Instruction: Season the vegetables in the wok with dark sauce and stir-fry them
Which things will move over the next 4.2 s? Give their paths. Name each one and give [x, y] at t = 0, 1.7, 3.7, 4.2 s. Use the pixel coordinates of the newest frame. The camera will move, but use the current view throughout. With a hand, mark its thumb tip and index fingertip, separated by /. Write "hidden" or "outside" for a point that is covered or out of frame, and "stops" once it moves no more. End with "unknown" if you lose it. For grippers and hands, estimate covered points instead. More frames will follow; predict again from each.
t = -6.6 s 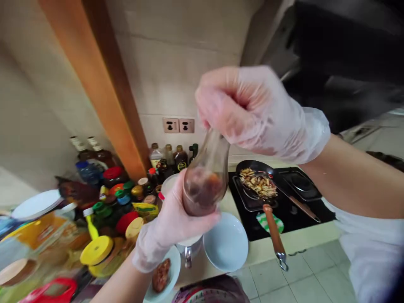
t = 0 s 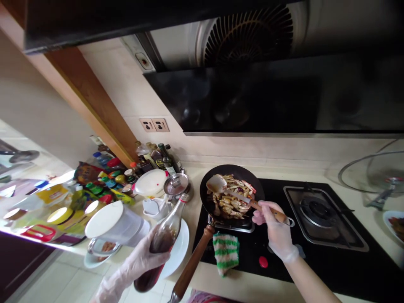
glass bottle of dark sauce: [160, 246] [151, 272] outside outside
red bottle cap: [263, 262] [263, 262] [242, 218] [233, 224]
metal spatula with wooden handle: [246, 200] [282, 216] [260, 235] [260, 235]
left hand: [171, 250]/[170, 224] [166, 275]/[156, 246] outside outside/[212, 299]
right hand: [265, 204]/[262, 204] [307, 233]/[299, 222] [254, 269]/[243, 266] [222, 261]/[232, 272]

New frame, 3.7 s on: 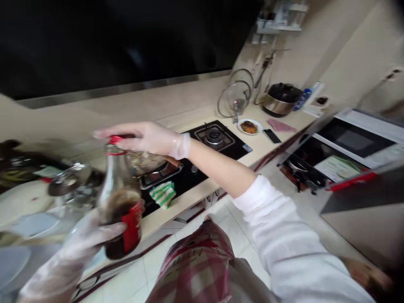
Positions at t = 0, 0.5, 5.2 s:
glass bottle of dark sauce: [120, 206] [111, 220] hidden
red bottle cap: [116, 139] [111, 153] hidden
left hand: [127, 215]/[136, 200] [125, 227]/[123, 206] [64, 245]/[90, 231]
right hand: [112, 149]/[93, 148] [90, 165]/[105, 166] [186, 160]/[177, 151]

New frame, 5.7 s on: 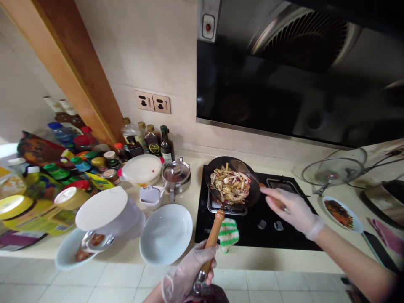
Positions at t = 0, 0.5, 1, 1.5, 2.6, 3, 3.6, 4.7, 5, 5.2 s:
metal spatula with wooden handle: [261, 186] [265, 188] [272, 189] [286, 220] [262, 179] [281, 199] [269, 200] [263, 199] [269, 202] [272, 205]
right hand: [267, 200]/[258, 193] [274, 179]/[270, 186] [286, 193]/[279, 190] [311, 244]/[292, 231] [274, 178]/[269, 178] [297, 209]/[287, 203] [281, 212]/[271, 209] [281, 212]/[272, 214] unknown

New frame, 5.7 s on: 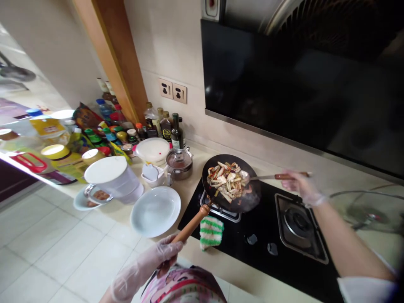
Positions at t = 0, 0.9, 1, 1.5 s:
metal spatula with wooden handle: [275, 177] [283, 198] [285, 205] [241, 216]
right hand: [279, 170]/[278, 174] [308, 207]/[300, 203] [313, 215]/[304, 210] [249, 234]/[240, 228]

